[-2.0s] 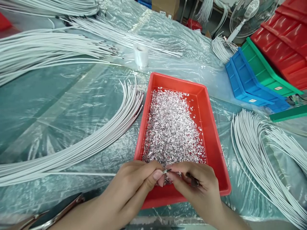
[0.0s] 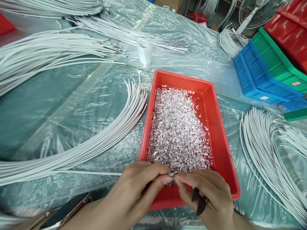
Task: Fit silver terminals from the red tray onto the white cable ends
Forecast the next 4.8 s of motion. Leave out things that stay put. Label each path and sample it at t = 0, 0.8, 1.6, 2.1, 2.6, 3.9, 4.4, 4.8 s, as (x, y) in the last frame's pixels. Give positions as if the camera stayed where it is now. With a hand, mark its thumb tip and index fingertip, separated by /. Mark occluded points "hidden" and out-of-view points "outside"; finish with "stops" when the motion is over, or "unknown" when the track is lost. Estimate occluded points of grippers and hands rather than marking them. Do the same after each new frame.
small dark thread snips: (200, 199) (222, 170) hidden hidden hidden (208, 171) (206, 169) (204, 171)
white cable: (92, 172) (84, 177) hidden hidden hidden hidden hidden hidden
right hand: (180, 177)/(175, 182) (196, 160)/(199, 163) unknown

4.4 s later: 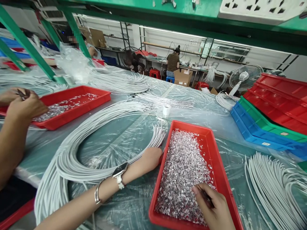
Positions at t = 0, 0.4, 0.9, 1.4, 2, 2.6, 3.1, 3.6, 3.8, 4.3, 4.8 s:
small dark thread snips: (206, 197) (204, 197) (192, 186) (183, 180) (181, 181) (181, 182) (179, 180) (189, 182) (195, 187) (196, 194) (196, 193)
white cable: hidden (126, 174) (130, 175) (130, 173) (131, 174) (132, 174) (134, 173) (135, 171) (134, 174) (134, 175) (134, 179)
left hand: (167, 155)/(166, 149) (170, 158)/(172, 165) (173, 175)/(175, 182) (172, 176)/(172, 187) (172, 179)/(173, 191) (172, 182)/(171, 191) (172, 182)/(175, 192) (170, 177)/(173, 188) (172, 184)/(172, 197) (171, 191)/(175, 204) (167, 197)/(176, 206)
right hand: (194, 190)/(194, 197) (193, 190)/(192, 198) (190, 188)/(185, 177) (180, 183)/(174, 176) (179, 185)/(173, 176) (179, 181)/(173, 180) (180, 183)/(174, 176) (183, 185)/(181, 175) (183, 191)/(182, 174) (181, 193)/(180, 191) (182, 195)/(183, 201)

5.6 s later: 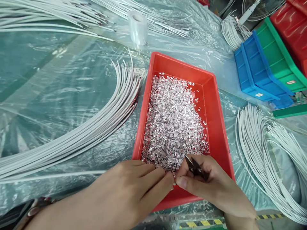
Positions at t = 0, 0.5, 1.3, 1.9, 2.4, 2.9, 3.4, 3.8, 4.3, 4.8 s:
small dark thread snips: (196, 169) (196, 170) (195, 175) (196, 175) (205, 169) (205, 190) (205, 188) (206, 184) (205, 183) (229, 179)
white cable: (79, 173) (83, 171) (84, 173) (87, 173) (81, 175) (68, 182) (67, 183) (65, 184) (63, 184) (57, 186)
left hand: (163, 184)/(173, 183) (163, 188)/(170, 190) (168, 196)/(170, 193) (164, 201)/(170, 194) (159, 179)/(170, 185) (161, 176)/(164, 192) (161, 176)/(168, 187) (162, 177)/(169, 186) (162, 177)/(168, 186) (161, 172)/(165, 185)
right hand: (171, 188)/(181, 188) (176, 194)/(178, 188) (173, 199)/(178, 195) (172, 195)/(179, 193) (181, 172)/(182, 176) (173, 176)/(174, 179) (174, 176)/(174, 185) (174, 179)/(176, 185) (174, 179)/(176, 185) (194, 169)/(196, 170)

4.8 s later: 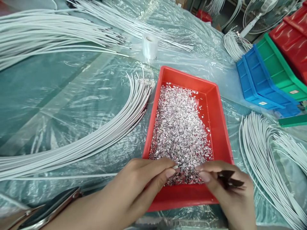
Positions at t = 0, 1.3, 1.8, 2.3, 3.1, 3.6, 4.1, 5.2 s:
small dark thread snips: (229, 180) (223, 166) (221, 168) (221, 167) (221, 166) (200, 160) (192, 159) (179, 160)
white cable: hidden hidden hidden hidden (43, 166) (21, 190) (38, 180) (60, 169)
right hand: (198, 171)/(200, 171) (205, 161)/(201, 167) (203, 163)/(199, 169) unknown

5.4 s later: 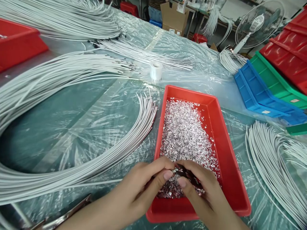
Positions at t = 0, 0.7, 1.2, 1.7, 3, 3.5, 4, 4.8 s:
small dark thread snips: (188, 175) (191, 180) (189, 181) (190, 177) (203, 182) (202, 179) (200, 174) (199, 173)
white cable: (95, 183) (99, 182) (101, 182) (97, 183) (103, 182) (103, 182) (103, 182) (105, 182)
left hand: (172, 171)/(174, 184) (171, 178)/(174, 188) (169, 180)/(176, 188) (163, 178)/(174, 171) (171, 181)/(172, 194) (171, 181)/(174, 192) (169, 182)/(170, 196) (169, 184)/(177, 194)
right hand: (178, 178)/(172, 171) (177, 181)/(169, 181) (176, 183)/(168, 179) (180, 176)/(174, 180) (184, 183)/(180, 185) (178, 183)/(180, 185) (178, 183)/(181, 184) (179, 187)/(185, 187)

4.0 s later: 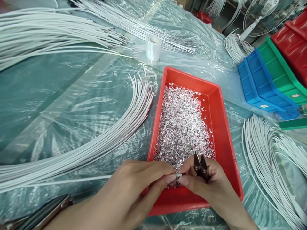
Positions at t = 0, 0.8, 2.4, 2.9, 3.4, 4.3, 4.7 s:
small dark thread snips: (201, 168) (200, 166) (203, 188) (201, 186) (200, 190) (202, 191) (199, 198)
white cable: (84, 179) (87, 178) (84, 180) (83, 182) (82, 183) (86, 183) (85, 185)
left hand: (167, 176)/(168, 191) (167, 178)/(175, 189) (164, 193)/(168, 205) (167, 192)/(161, 211) (166, 186)/(165, 202) (167, 185)/(172, 196) (167, 187)/(169, 202)
right hand: (176, 177)/(180, 178) (178, 181)/(184, 181) (180, 199)/(182, 203) (177, 201)/(184, 208) (178, 198)/(179, 201) (181, 200)/(179, 200) (181, 200)/(179, 203)

